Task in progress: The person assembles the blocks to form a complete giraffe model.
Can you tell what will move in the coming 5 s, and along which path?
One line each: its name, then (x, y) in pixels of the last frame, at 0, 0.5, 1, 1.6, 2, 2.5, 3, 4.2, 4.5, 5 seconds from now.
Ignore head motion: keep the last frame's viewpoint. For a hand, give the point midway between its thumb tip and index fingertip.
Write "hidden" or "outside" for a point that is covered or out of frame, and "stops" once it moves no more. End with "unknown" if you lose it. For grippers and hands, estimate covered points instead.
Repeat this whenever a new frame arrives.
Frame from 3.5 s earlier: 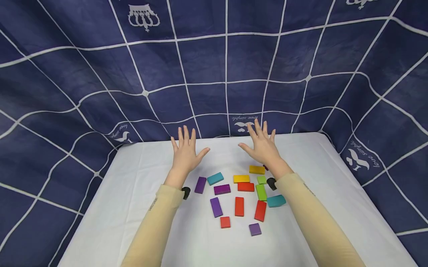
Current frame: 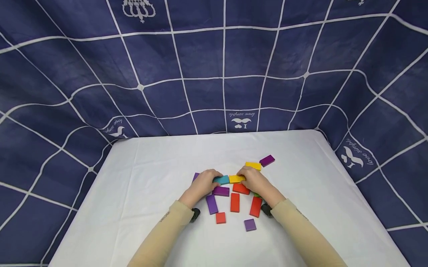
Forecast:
teal rectangular block: (222, 180) (223, 183) (224, 187) stops
yellow rectangular block: (236, 179) (237, 182) (238, 185) stops
violet rectangular block: (212, 205) (211, 207) (210, 212) stops
left hand: (219, 182) (220, 185) (221, 189) (223, 190) (223, 197) stops
right hand: (237, 181) (238, 183) (238, 187) (238, 189) (237, 194) stops

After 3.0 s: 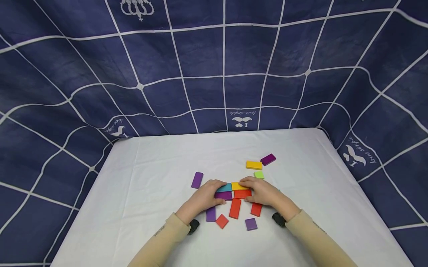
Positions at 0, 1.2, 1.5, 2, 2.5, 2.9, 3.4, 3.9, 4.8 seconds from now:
right hand: (240, 194) (239, 194) (239, 194) (238, 196) (238, 196) (238, 196) (238, 196) (238, 196) (230, 221)

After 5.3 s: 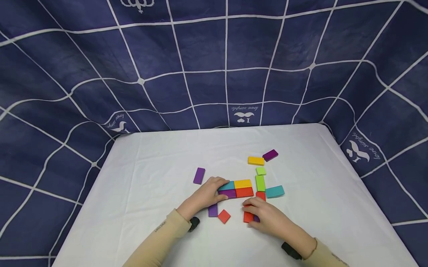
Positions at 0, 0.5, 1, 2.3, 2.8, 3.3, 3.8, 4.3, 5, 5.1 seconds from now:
red rectangular block: (248, 214) (254, 210) (253, 206) stops
purple square block: (256, 219) (263, 215) hidden (264, 223) (257, 222) stops
right hand: (243, 222) (250, 217) (250, 215) (263, 230) (256, 230) (256, 229) (254, 225) (253, 226) (250, 223) (250, 223)

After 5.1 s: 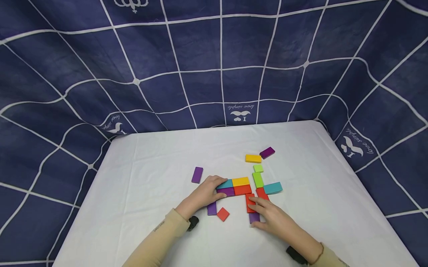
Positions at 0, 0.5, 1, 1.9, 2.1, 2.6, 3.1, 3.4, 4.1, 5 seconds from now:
right hand: (248, 221) (249, 222) (248, 222) (246, 222) (246, 221) (246, 222) (246, 222) (246, 221) (242, 189) (239, 192)

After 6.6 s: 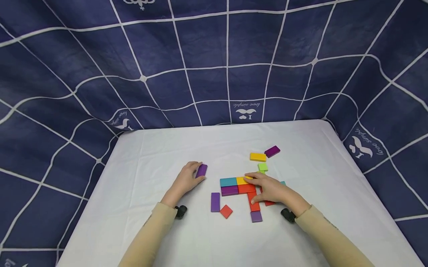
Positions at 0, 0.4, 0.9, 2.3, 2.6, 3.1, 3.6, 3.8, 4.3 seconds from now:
purple rectangular block: (202, 171) (205, 174) (210, 181) (212, 187) stops
violet rectangular block: (215, 202) (215, 202) (215, 202) (215, 202) (215, 202) (216, 203) (218, 206) (219, 207) (223, 213)
left hand: (200, 171) (204, 174) (209, 184) (210, 189) (212, 191) (214, 204) (217, 209) (218, 210) (224, 215)

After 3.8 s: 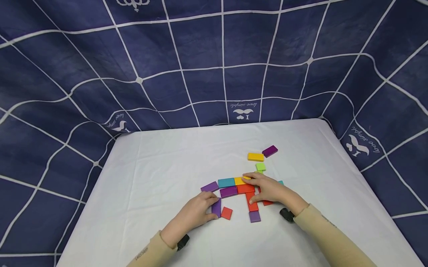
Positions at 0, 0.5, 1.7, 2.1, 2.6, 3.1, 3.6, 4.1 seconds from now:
violet rectangular block: (217, 208) (221, 213) (226, 208) stops
red square block: (227, 214) (230, 214) (236, 213) stops
left hand: (216, 211) (221, 216) (222, 188) (223, 189) (221, 189) (211, 190) (212, 191) (228, 197)

